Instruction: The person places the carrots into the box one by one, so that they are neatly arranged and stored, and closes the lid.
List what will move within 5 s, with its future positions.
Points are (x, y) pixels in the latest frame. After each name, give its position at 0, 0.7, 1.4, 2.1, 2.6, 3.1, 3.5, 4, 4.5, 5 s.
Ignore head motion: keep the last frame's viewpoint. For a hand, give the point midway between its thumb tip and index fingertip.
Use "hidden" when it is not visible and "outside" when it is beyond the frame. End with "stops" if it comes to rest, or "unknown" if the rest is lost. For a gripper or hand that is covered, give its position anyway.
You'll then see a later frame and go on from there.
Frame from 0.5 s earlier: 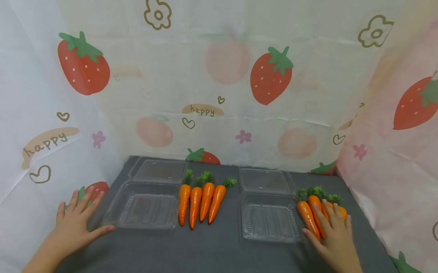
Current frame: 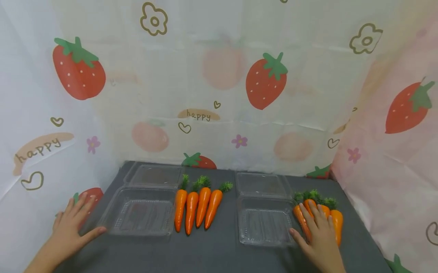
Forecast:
left hand: (107, 205) (108, 205) (110, 202) (114, 202) (119, 202) (121, 207) stops
right hand: (286, 210) (268, 203) (244, 198) (223, 192) (213, 190) stops

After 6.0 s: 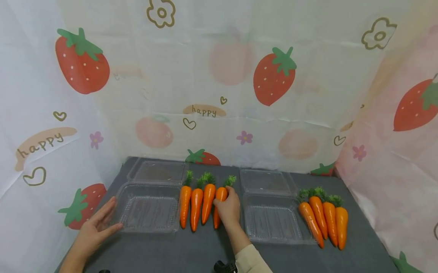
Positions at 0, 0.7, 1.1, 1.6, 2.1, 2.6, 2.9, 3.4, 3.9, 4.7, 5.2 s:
orange carrot with green top: (219, 202) (220, 196) (215, 194) (207, 190) (193, 191) (176, 190) (166, 191) (154, 199) (145, 209) (138, 219) (137, 222)
right hand: (219, 189) (218, 184) (213, 181) (205, 179) (192, 179) (175, 179) (165, 179) (154, 187) (145, 199) (138, 211) (137, 214)

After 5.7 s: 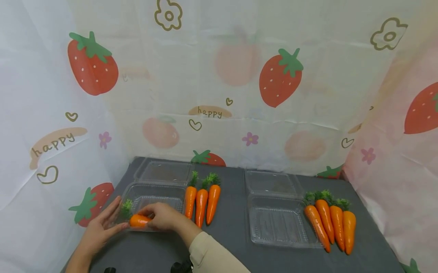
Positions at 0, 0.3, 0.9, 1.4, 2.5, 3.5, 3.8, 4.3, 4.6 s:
right hand: (145, 214) (146, 213) (154, 206) (160, 208) (177, 205) (204, 189) (208, 189) (212, 187) (213, 186)

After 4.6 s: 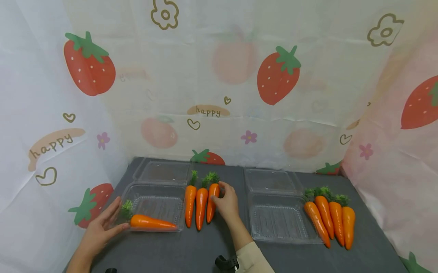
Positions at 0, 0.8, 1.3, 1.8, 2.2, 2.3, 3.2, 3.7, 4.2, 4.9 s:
orange carrot with green top: (213, 199) (214, 199) (214, 197) (217, 198) (219, 193) (219, 193) (216, 186) (208, 186) (200, 185) (184, 185)
right hand: (212, 185) (213, 184) (213, 184) (217, 183) (218, 179) (218, 178) (214, 171) (206, 172) (196, 173) (181, 174)

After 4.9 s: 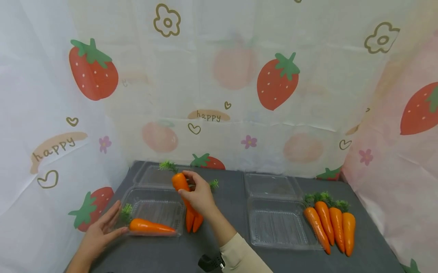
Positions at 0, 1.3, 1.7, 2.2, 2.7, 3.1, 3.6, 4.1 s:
orange carrot with green top: (183, 189) (158, 200) (157, 207) (155, 212) (152, 216) (152, 216) (151, 216) (157, 217)
right hand: (180, 177) (155, 188) (154, 196) (152, 202) (149, 205) (148, 206) (149, 207) (157, 200)

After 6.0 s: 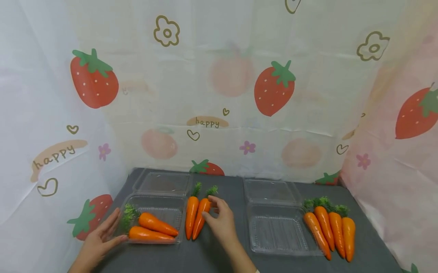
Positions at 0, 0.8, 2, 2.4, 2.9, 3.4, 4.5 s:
orange carrot with green top: (201, 215) (201, 215) (202, 215) (203, 213) (204, 213) (205, 210) (215, 209)
right hand: (204, 199) (206, 200) (202, 200) (203, 199) (204, 199) (204, 197) (213, 197)

